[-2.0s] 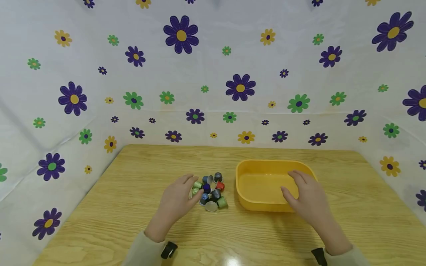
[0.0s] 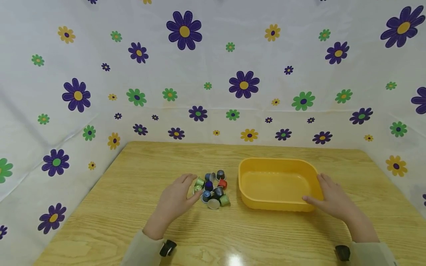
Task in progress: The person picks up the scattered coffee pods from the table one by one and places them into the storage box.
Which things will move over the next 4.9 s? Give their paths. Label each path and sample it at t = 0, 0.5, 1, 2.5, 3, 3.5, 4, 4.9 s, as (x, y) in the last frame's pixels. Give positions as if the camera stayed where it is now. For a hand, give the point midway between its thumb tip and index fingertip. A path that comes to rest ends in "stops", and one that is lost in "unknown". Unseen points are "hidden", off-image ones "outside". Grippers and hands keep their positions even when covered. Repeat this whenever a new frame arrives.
light green coffee pod: (198, 188) (198, 188) (198, 188) (196, 187) (200, 179) (211, 174) (223, 173) (240, 173)
left hand: (195, 181) (192, 176) (195, 180) (192, 183) (194, 177) (202, 173) (214, 172) (230, 172)

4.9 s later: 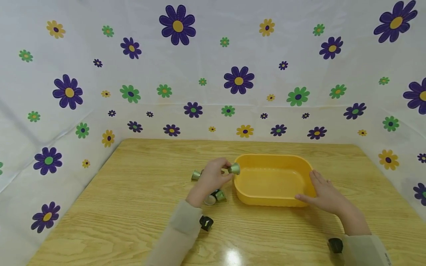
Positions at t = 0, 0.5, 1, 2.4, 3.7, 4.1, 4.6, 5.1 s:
light green coffee pod: (235, 169) (247, 170) (259, 173) (289, 178) (298, 185) (295, 188) stops
left hand: (226, 169) (237, 170) (248, 173) (275, 178) (286, 183) (285, 185) stops

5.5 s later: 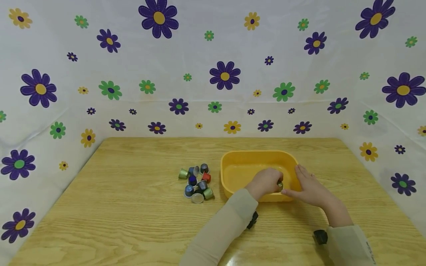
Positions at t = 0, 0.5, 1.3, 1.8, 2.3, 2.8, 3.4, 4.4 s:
left hand: (270, 182) (270, 183) (271, 177) (270, 171) (260, 167) (245, 168) (229, 169) (208, 175)

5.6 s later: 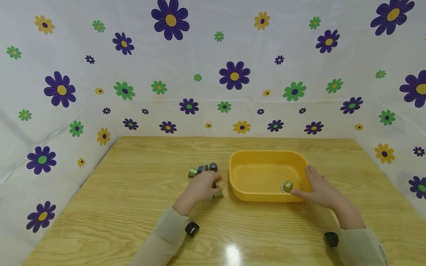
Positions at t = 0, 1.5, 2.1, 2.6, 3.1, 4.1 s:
light green coffee pod: (218, 194) (216, 194) (216, 178) (212, 172) (218, 170) (232, 162)
left hand: (215, 181) (212, 191) (211, 176) (209, 169) (213, 168) (227, 161)

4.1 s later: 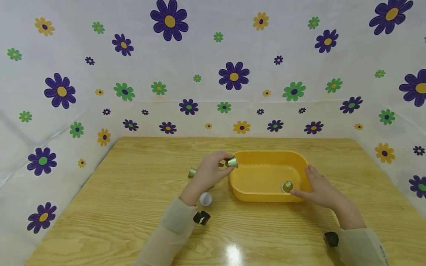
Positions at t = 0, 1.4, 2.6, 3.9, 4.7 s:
light green coffee pod: (232, 163) (255, 161) (273, 141) (287, 143) (287, 163)
left hand: (227, 162) (247, 161) (265, 142) (277, 144) (278, 160)

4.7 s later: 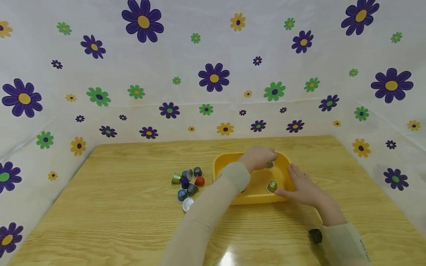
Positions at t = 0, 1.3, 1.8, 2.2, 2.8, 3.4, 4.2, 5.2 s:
left hand: (262, 160) (258, 167) (260, 159) (260, 140) (232, 138) (204, 161) (191, 184) (187, 197)

